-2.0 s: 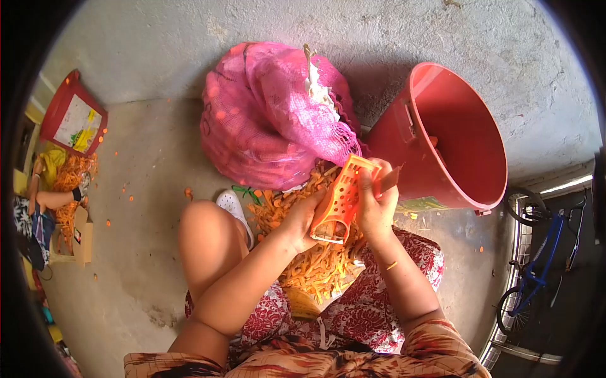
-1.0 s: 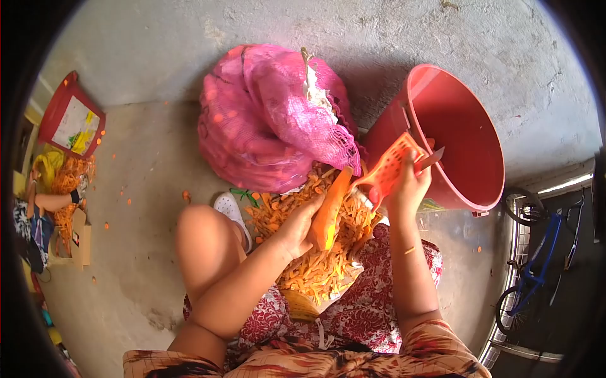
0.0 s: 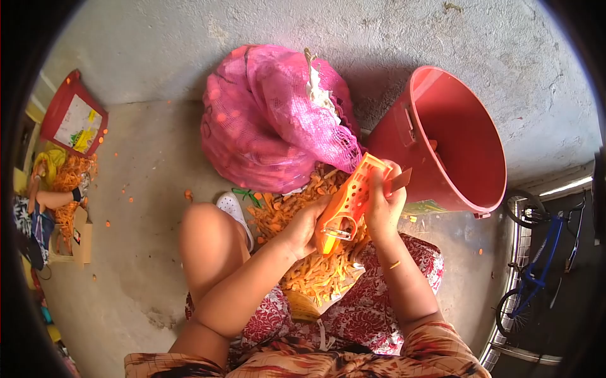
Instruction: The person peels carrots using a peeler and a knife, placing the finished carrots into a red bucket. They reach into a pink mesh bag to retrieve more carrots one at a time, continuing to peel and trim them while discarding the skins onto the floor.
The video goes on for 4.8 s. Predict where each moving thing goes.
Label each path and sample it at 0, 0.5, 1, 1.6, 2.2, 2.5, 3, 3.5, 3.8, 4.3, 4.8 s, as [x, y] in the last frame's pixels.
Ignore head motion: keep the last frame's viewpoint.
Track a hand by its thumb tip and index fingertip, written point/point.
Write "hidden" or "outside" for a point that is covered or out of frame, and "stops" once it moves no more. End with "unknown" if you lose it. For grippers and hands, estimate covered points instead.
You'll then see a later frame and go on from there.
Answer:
orange plastic peeler with grater: [354, 196] [377, 183] [373, 182] [441, 160] [411, 165] [394, 168] [397, 168] [404, 166] [409, 164] [397, 170] [368, 178]
small knife with red handle: [398, 181] [419, 177] [414, 175] [477, 165] [452, 158] [433, 158] [437, 155] [447, 162] [452, 159] [436, 158] [408, 161]
long carrot: [331, 230] [336, 205] [338, 220] [347, 217] [339, 213] [346, 213] [345, 212] [343, 225] [348, 238] [300, 197] [296, 188]
left hand: [325, 193]/[344, 200] [324, 192]/[341, 203] [330, 195]/[351, 212] [337, 210]/[348, 214] [350, 228]/[349, 212] [348, 229]/[346, 212] [349, 225]/[336, 216] [358, 217]/[360, 214] [358, 234]/[363, 236] [279, 169]/[301, 176] [270, 167]/[291, 169]
right hand: [375, 168]/[376, 164] [400, 161]/[398, 159] [399, 161]/[396, 160] [465, 152]/[459, 150] [438, 145]/[433, 145] [416, 146]/[411, 146] [420, 144]/[413, 142] [431, 146]/[427, 146] [437, 148]/[432, 148] [421, 150]/[416, 147] [390, 153]/[384, 154]

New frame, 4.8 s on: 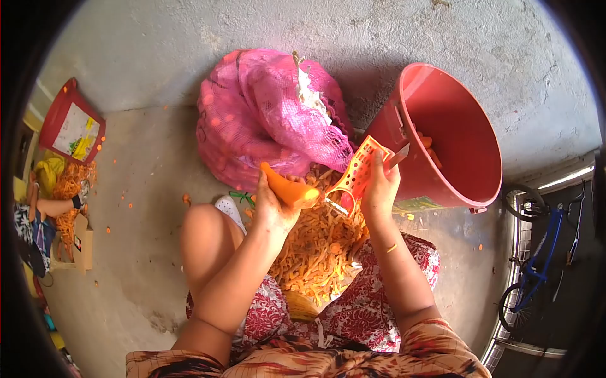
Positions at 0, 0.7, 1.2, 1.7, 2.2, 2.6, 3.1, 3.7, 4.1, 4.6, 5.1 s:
orange plastic peeler with grater: [357, 176] [358, 166] [341, 169] [352, 180] [313, 226] [311, 220] [308, 225] [312, 216] [322, 211] [336, 205] [333, 220]
small knife with red handle: [397, 158] [399, 150] [383, 149] [377, 143] [327, 196] [322, 190] [325, 194] [333, 189] [365, 174] [349, 178] [328, 190]
long carrot: [288, 188] [296, 187] [301, 189] [284, 171] [283, 176] [291, 177] [293, 180] [301, 174] [351, 199] [314, 199] [313, 192]
left hand: [261, 168]/[282, 170] [281, 162]/[297, 169] [292, 167]/[318, 167] [269, 153]/[284, 154] [278, 164]/[278, 166] [277, 169]/[280, 165] [278, 177]/[281, 173] [292, 171]/[293, 161] [322, 252]/[355, 188] [324, 210]/[328, 184] [323, 203]/[318, 172]
right hand: [378, 150]/[373, 152] [383, 142]/[375, 142] [364, 141]/[358, 141] [360, 144]/[353, 149] [314, 198]/[312, 205] [319, 201]/[328, 197] [316, 191]/[319, 188] [328, 186]/[330, 182] [344, 175]/[348, 157] [344, 178]/[348, 168] [334, 199]/[342, 188]

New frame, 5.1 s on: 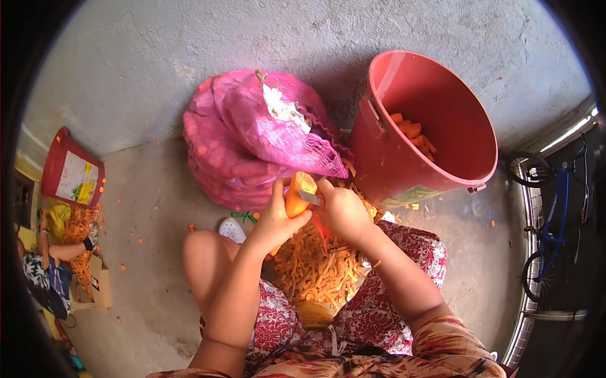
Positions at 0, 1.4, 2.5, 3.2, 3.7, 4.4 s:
orange plastic peeler with grater: [321, 227] [324, 233] [330, 234] [331, 253] [345, 291] hidden
small knife with red handle: [312, 198] hidden [316, 202] [363, 232] [358, 259] [358, 256]
long carrot: [295, 203] [304, 205] [300, 204] [311, 222] [281, 250] [395, 121]
left hand: [308, 212]/[297, 183] [316, 220]/[311, 197] [305, 220]/[302, 202] [316, 233]/[314, 205] [285, 259]/[291, 252] [323, 146]/[321, 145]
right hand: [319, 206]/[324, 194] [317, 207]/[318, 203] [327, 204]/[333, 198] [315, 233]/[313, 228] [324, 283]/[323, 281] [346, 260]/[344, 254]

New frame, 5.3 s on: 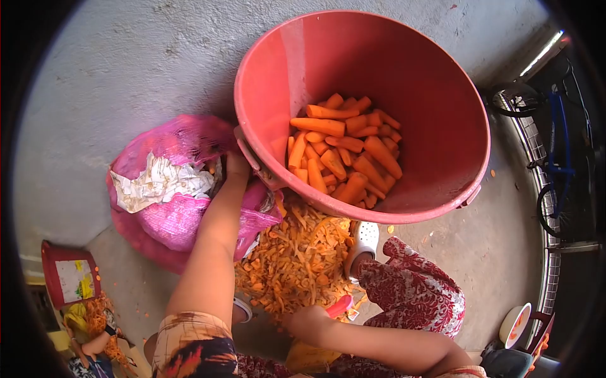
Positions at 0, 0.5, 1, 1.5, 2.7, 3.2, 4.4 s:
orange plastic peeler with grater: hidden hidden [313, 339] [292, 319] [233, 314] [296, 258] [220, 336]
small knife with red handle: [333, 309] [331, 301] [302, 319] hidden [240, 288] [349, 230] [234, 317]
thick carrot: hidden hidden [182, 266] [212, 339] [242, 322] [249, 329] [236, 338]
left hand: [252, 153]/[250, 143] [250, 160]/[245, 157] [141, 260]/[152, 263] [192, 316]/[205, 322] [223, 303]/[235, 297] [225, 318]/[252, 313] [216, 316]/[233, 312]
right hand: [297, 328]/[295, 324] [295, 326]/[294, 320] [290, 333]/[290, 323] [271, 302]/[270, 290] [222, 289]/[223, 286] [320, 220]/[305, 236] [211, 315]/[212, 311]

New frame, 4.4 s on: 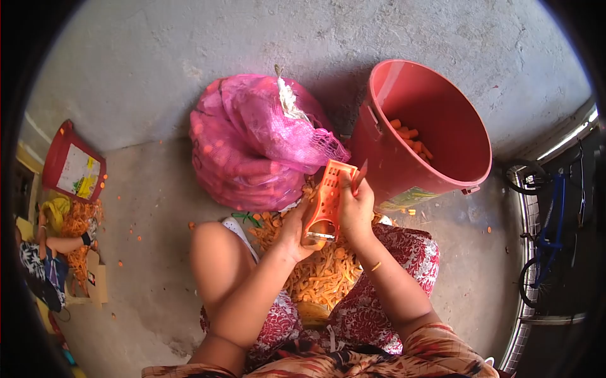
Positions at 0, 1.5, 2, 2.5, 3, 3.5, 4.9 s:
orange plastic peeler with grater: [329, 198] [330, 206] [374, 173] [349, 188] [347, 192] [345, 183] [349, 182]
small knife with red handle: [359, 178] [355, 194] [403, 163] [379, 175] [381, 174] [370, 175] [380, 162]
thick carrot: [313, 225] [317, 224] [317, 220] [322, 235] [318, 218] [324, 232] [319, 223]
left hand: [309, 199]/[326, 198] [312, 203]/[330, 199] [308, 204]/[326, 207] [319, 209]/[336, 213] [310, 200]/[330, 203] [317, 206]/[334, 216] [309, 202]/[330, 210]
right hand: [344, 171]/[336, 175] [343, 183]/[346, 192] [392, 155]/[383, 159] [370, 169]/[365, 174] [366, 165]/[355, 172] [362, 162]/[366, 176] [365, 159]/[355, 159]

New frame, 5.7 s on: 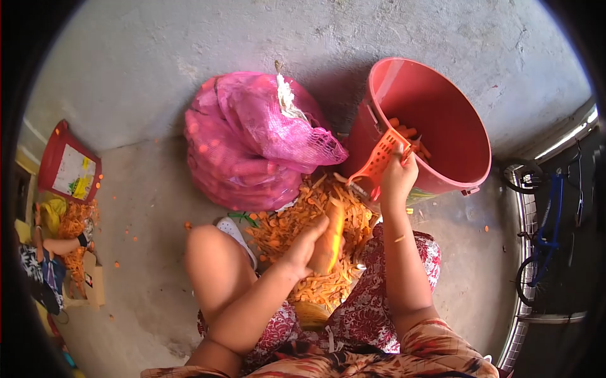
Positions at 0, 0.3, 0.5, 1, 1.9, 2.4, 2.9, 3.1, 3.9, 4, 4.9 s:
orange plastic peeler with grater: [378, 163] [327, 207] [323, 209] [340, 189] [351, 184] [327, 204] [345, 192] [327, 204] [338, 195] [326, 205] [371, 166]
small knife with red handle: [409, 150] [353, 187] [343, 193] [369, 171] [381, 166] [348, 192] [374, 172] [351, 186] [364, 177] [349, 187] [400, 155]
thick carrot: [329, 238] [309, 216] [315, 233] [311, 212] [318, 224] [319, 232] [315, 219] [313, 219] [315, 218] [310, 215] [325, 234]
left hand: [324, 218]/[338, 229] [303, 200]/[323, 195] [308, 204]/[326, 207] [300, 199]/[319, 198] [311, 210]/[328, 217] [312, 213]/[328, 213] [304, 206]/[323, 206] [306, 205]/[324, 201] [305, 202]/[326, 203] [302, 202]/[324, 199] [316, 216]/[335, 225]
right hand: [396, 144]/[389, 149] [339, 180]/[334, 186] [334, 184]/[334, 190] [354, 166]/[346, 173] [369, 157]/[360, 165] [341, 179]/[343, 187] [361, 164]/[352, 170] [340, 180]/[337, 187] [352, 169]/[346, 173] [337, 181]/[336, 191] [390, 147]/[383, 155]

